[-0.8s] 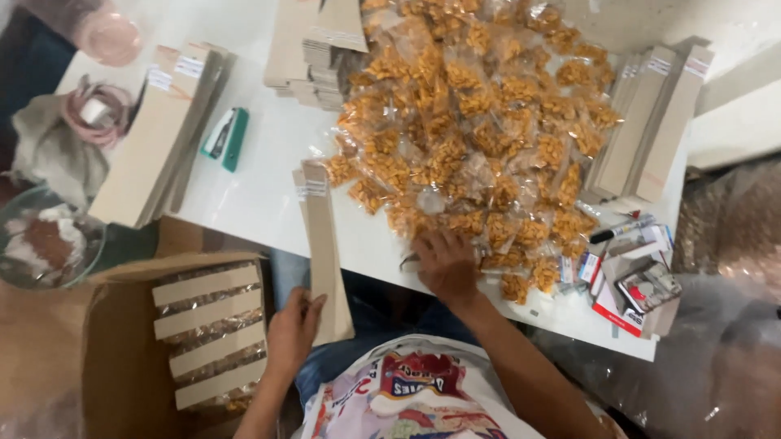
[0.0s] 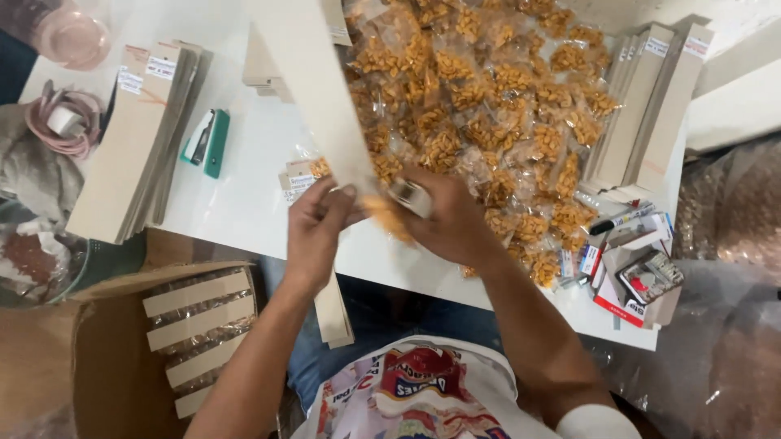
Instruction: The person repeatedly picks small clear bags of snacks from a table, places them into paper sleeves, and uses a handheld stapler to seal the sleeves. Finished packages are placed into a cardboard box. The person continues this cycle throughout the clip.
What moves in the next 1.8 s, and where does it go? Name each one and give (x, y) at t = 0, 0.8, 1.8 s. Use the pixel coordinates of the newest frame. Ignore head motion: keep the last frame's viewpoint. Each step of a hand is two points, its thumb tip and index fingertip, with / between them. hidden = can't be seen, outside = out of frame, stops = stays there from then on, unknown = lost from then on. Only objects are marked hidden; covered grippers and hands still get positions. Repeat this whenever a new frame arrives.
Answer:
long beige cardboard strip: (315, 91) (347, 100) (295, 108)
small beige stapler: (411, 196) (426, 167) (410, 223)
clear bag of orange snacks: (388, 216) (389, 208) (348, 225)
left hand: (345, 192)/(354, 179) (373, 180)/(378, 176) (338, 211)/(339, 218)
right hand: (391, 215)/(390, 203) (397, 172)/(407, 185) (410, 211)/(422, 197)

